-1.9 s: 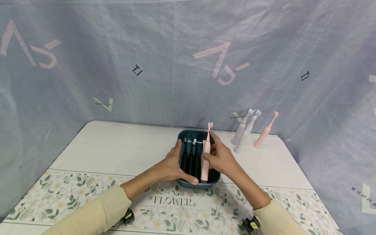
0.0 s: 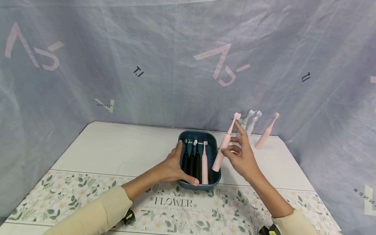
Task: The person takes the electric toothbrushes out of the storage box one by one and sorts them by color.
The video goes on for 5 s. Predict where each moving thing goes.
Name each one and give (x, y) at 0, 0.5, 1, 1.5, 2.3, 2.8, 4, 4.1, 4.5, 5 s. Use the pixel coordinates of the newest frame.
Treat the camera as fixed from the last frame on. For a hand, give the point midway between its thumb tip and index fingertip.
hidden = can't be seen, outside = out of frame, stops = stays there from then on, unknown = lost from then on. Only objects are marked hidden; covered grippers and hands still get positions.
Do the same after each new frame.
pink electric toothbrush: (225, 144) (235, 143) (245, 141) (252, 141) (262, 139) (268, 138) (276, 136) stops
right hand: (230, 135) (240, 135) (251, 135) (258, 135) (268, 135) (274, 134) (282, 131) (282, 131) (282, 131) (279, 132)

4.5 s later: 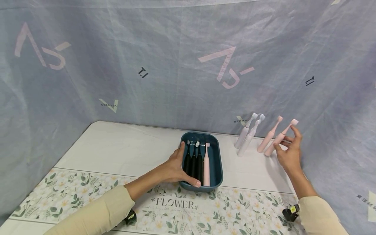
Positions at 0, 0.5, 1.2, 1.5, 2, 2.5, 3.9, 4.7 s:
right hand: (285, 134) (282, 136) (282, 137) (282, 139) (281, 143) (279, 143) (247, 144) (234, 143)

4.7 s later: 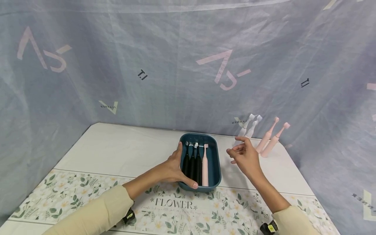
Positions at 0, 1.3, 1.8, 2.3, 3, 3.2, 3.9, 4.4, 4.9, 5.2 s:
right hand: (232, 143) (214, 145) (206, 147) (204, 151) (201, 159) (203, 159) (202, 159) (202, 159) (201, 154) (202, 149)

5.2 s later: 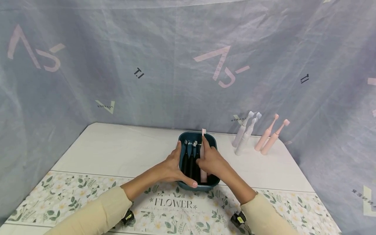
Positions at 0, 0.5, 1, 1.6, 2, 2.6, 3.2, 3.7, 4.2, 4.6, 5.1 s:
pink electric toothbrush: (203, 157) (204, 154) (206, 152) (210, 150) (215, 149) (226, 144) (239, 140) (250, 138) (259, 137) (264, 137) (264, 138)
right hand: (201, 148) (204, 145) (207, 144) (212, 144) (218, 144) (230, 141) (244, 137) (254, 136) (263, 135) (268, 134) (267, 134)

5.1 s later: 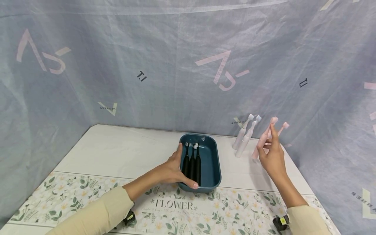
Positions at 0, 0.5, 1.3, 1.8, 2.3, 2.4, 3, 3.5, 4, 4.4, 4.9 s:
right hand: (267, 136) (268, 136) (271, 136) (270, 136) (271, 138) (272, 139) (270, 143) (258, 143) (235, 147) (217, 148) (200, 152)

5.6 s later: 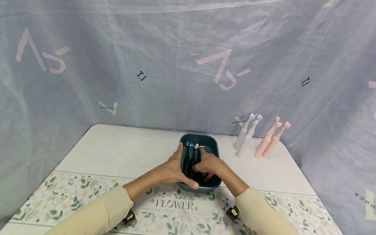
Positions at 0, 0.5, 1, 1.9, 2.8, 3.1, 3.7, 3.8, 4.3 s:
black electric toothbrush: (199, 165) (199, 165) (199, 165) (204, 158) (212, 152) (216, 150) (223, 148) (225, 148) (234, 146)
right hand: (197, 158) (196, 158) (197, 159) (203, 151) (213, 144) (219, 143) (228, 142) (230, 142) (240, 141)

